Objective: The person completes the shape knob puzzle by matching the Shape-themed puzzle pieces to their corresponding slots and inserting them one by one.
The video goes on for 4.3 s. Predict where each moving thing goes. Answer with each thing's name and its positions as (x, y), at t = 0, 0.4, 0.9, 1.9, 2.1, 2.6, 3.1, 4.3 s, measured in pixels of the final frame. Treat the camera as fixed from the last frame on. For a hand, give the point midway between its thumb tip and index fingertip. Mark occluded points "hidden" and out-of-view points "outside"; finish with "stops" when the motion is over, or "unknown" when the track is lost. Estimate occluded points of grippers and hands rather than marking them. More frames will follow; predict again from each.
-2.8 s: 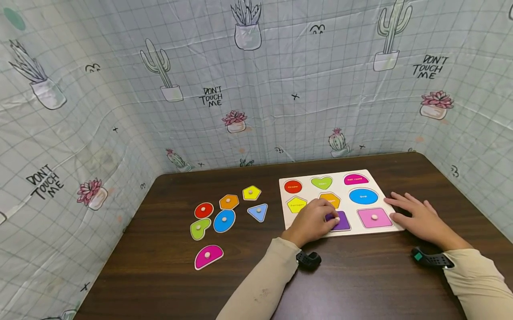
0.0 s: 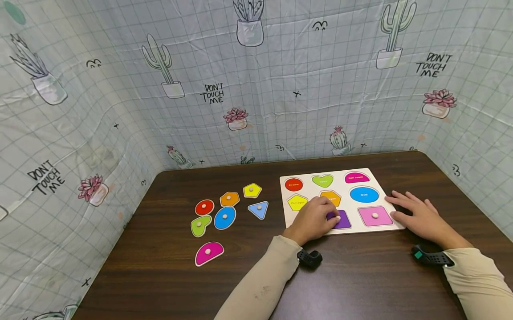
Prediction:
left hand: (339, 217) (338, 216) (330, 218) (288, 207) (279, 204) (267, 201) (263, 201) (262, 205)

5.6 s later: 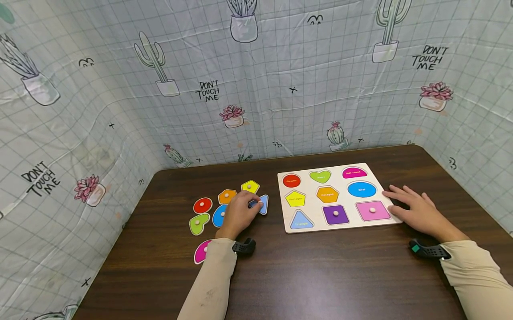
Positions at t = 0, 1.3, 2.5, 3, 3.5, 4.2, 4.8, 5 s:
light blue triangle puzzle piece: (261, 204) (266, 206) (277, 209) (282, 211) (287, 213) (295, 217) stops
left hand: (263, 201) (269, 203) (280, 206) (284, 208) (289, 210) (295, 213) (298, 215) (300, 215)

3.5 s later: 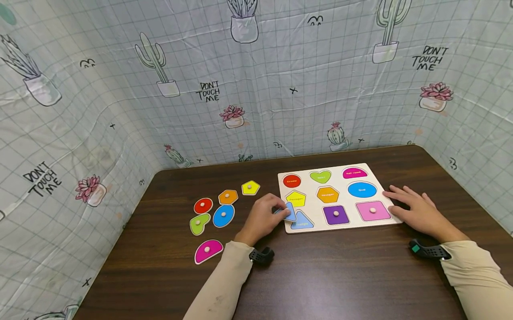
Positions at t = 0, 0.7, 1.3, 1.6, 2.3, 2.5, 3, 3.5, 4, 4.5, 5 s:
light blue triangle puzzle piece: (288, 213) (296, 217) (299, 218) stops
left hand: (290, 210) (295, 214) (299, 215) (300, 215) (302, 216) (302, 216) (301, 217) (302, 218) (301, 217) (301, 217) (293, 209)

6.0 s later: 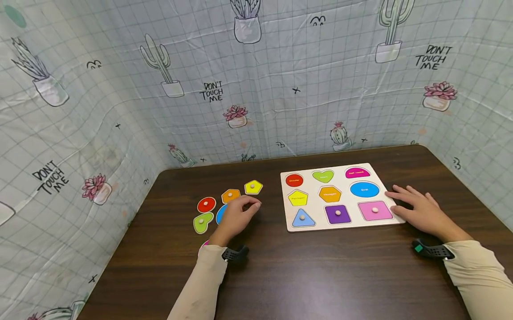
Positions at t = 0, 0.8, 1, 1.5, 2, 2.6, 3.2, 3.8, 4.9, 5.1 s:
blue oval puzzle piece: (224, 214) (224, 214) (224, 214) (224, 214) (227, 214) (233, 214) (244, 213) stops
left hand: (262, 203) (240, 198) (237, 198) (232, 202) (229, 206) (236, 209) (247, 209) (244, 210) stops

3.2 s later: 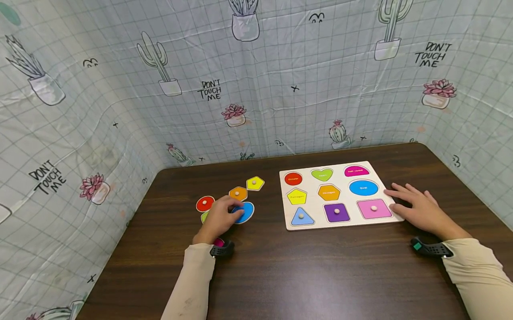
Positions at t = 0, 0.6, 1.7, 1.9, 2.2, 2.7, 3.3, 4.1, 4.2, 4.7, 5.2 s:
blue oval puzzle piece: (243, 212) (241, 212) (242, 213) (242, 213) (243, 211) (245, 209) (244, 206) (244, 201) (243, 201) (246, 204) (255, 204)
left hand: (246, 208) (243, 210) (244, 212) (244, 212) (244, 210) (245, 207) (246, 205) (244, 199) (244, 199) (247, 201) (255, 202)

